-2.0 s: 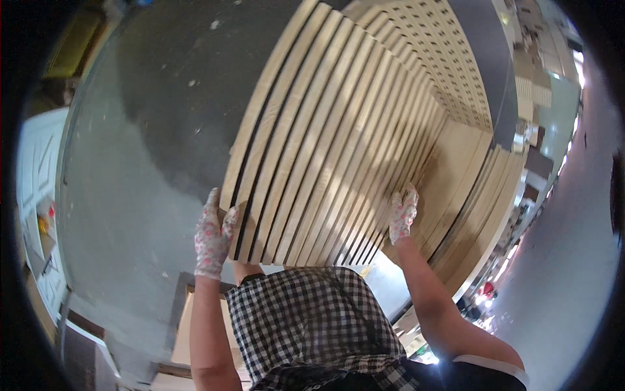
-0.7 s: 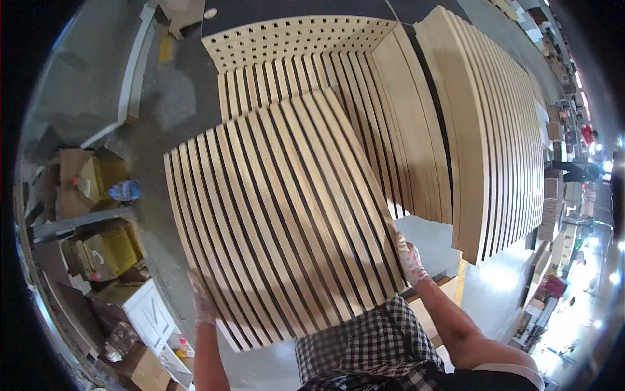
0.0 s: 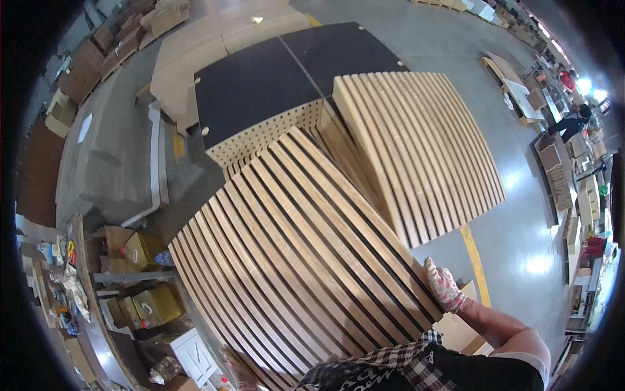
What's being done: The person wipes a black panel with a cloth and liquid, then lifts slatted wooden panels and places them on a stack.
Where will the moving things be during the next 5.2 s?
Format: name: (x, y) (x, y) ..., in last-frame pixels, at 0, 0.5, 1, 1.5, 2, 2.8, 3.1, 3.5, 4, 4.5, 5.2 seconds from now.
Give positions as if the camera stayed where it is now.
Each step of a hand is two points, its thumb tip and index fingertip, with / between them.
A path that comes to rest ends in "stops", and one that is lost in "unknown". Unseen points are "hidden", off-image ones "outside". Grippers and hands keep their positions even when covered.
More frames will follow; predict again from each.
bundle of slatted wooden panels: (298, 259) (405, 172) (413, 164) (377, 150) stops
slatted wooden panel: (244, 163) (244, 163) (244, 163) (244, 163) (244, 163) (244, 163) (244, 163) (244, 163) (287, 225) (282, 253) (263, 286)
left hand: (223, 358)/(224, 350) (306, 226)/(307, 221) (336, 213)/(325, 208) (314, 292)/(318, 291) (314, 287)/(316, 283) (301, 263)/(294, 269) (304, 269)/(300, 271) (301, 272)/(297, 269) (281, 276)/(281, 279) (276, 303)/(282, 305) (245, 324)/(258, 327)
right hand: (427, 274)/(423, 262) (504, 187)/(492, 207) (500, 180)/(501, 184) (414, 230)/(408, 226) (322, 268)/(323, 267) (287, 265)/(278, 266) (292, 275)/(284, 274) (302, 257)/(298, 254) (372, 223)/(376, 213) (369, 217)/(378, 210) (348, 213)/(354, 219)

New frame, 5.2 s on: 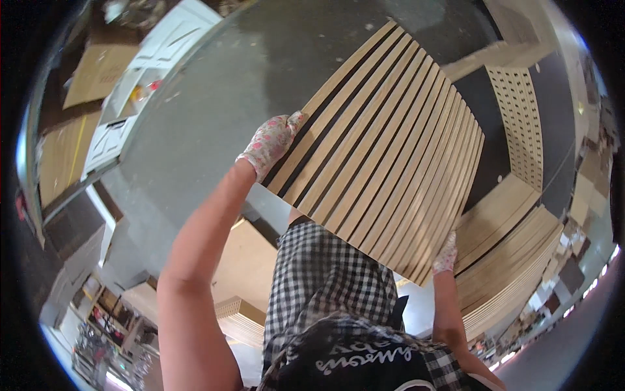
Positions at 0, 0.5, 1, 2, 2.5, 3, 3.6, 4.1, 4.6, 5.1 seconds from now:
slatted wooden panel: (395, 156) (280, 225) (258, 292) (292, 311) (292, 308) (287, 285) (266, 280) stops
left hand: (296, 117)/(289, 132) (168, 280)/(186, 275) (208, 345)/(214, 339) (364, 325)/(363, 315) (355, 302)/(352, 293) (336, 265)/(334, 252) (312, 252)/(315, 242) (326, 277)/(329, 270) (278, 305)/(280, 299) (252, 273)/(256, 270)
right hand: (456, 231)/(441, 228) (438, 210)/(428, 216) (373, 218)/(378, 221) (238, 300)/(232, 287) (253, 315)/(248, 305) (243, 294)/(239, 288) (236, 257)/(233, 250) (279, 214)/(285, 205) (291, 264)/(299, 256) (335, 259)/(338, 254)

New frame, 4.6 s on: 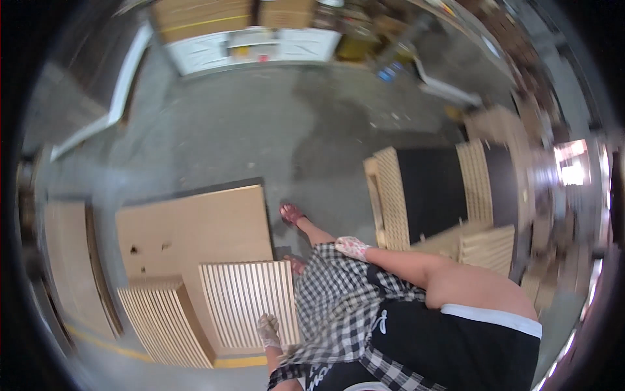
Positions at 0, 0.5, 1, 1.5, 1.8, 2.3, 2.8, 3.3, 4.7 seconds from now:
left hand: (264, 317)/(265, 312) (276, 254)/(279, 256) (350, 237)/(350, 239) (359, 217)/(359, 215) (348, 201)/(349, 199) (350, 193)/(352, 192) (359, 191)/(362, 189) (364, 192)/(371, 192) (359, 191)/(364, 190)
right hand: (334, 247)/(336, 247) (362, 260)/(360, 260) (388, 212)/(390, 210) (395, 195)/(406, 181) stops

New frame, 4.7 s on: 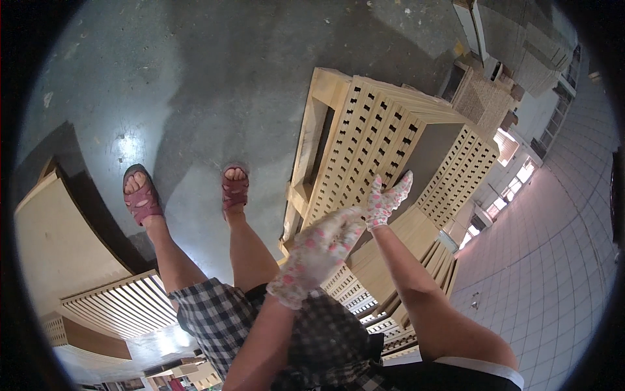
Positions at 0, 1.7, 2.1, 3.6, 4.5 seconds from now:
bundle of slatted wooden panels: (439, 269) (439, 269) (439, 269) (452, 293) (425, 224)
left hand: (354, 232)/(358, 216) (295, 316)/(290, 300) (417, 323)/(422, 314) (507, 252)/(496, 249) (457, 131)/(442, 110)
right hand: (377, 177)/(410, 173) (348, 368)/(351, 359) (387, 340)/(386, 331) (383, 358)/(376, 350) (354, 270)/(341, 265)

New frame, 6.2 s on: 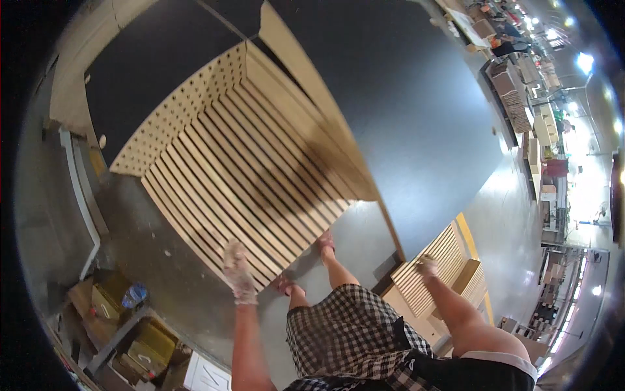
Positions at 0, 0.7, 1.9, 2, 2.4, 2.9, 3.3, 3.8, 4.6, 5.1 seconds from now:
black panel: (410, 117) (356, 121) (226, 268) (237, 247) (242, 199) (248, 184) (255, 186) (250, 181) (235, 180) (235, 180)
bundle of slatted wooden panels: hidden (415, 136) (415, 136) (415, 136) (415, 136) (415, 136) (415, 136) (415, 136) (415, 136) (392, 88)
left hand: (231, 259)/(231, 247) (330, 198)/(311, 180) (195, 361)/(191, 355) (196, 335)/(194, 332) (183, 273)/(185, 273) (182, 256)/(185, 262) (184, 255)/(182, 262) (223, 269)/(222, 271) (352, 203)/(346, 193) (345, 171)/(334, 152)
right hand: (422, 251)/(419, 252) (482, 154)/(480, 154) (366, 250)/(363, 257) (366, 233)/(364, 240) (345, 191)/(348, 187) (334, 194)/(334, 185) (331, 218)/(329, 223) (335, 217)/(332, 218) (385, 208)/(386, 176) (377, 202)/(375, 178)

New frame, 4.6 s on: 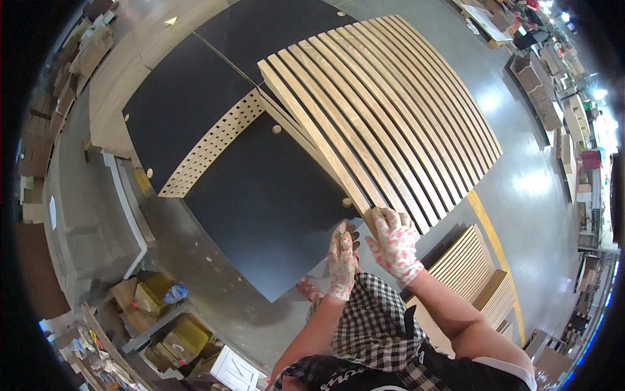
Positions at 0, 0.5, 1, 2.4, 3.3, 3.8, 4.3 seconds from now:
bundle of slatted wooden panels: (391, 117) (409, 115) (387, 117) (401, 106) (414, 77) (408, 75) (402, 101)
left hand: (347, 233)/(347, 222) (346, 205)/(338, 188) (344, 199)/(329, 189) (358, 193)/(340, 184) (401, 247)/(389, 230) (395, 255)/(372, 239) (378, 257)/(351, 241)
right hand: (377, 238)/(378, 210) (369, 233)/(369, 211) (486, 132)/(486, 130) (498, 131)/(499, 135) (496, 144)/(488, 144) (495, 149)/(485, 150) (517, 144)/(518, 139)

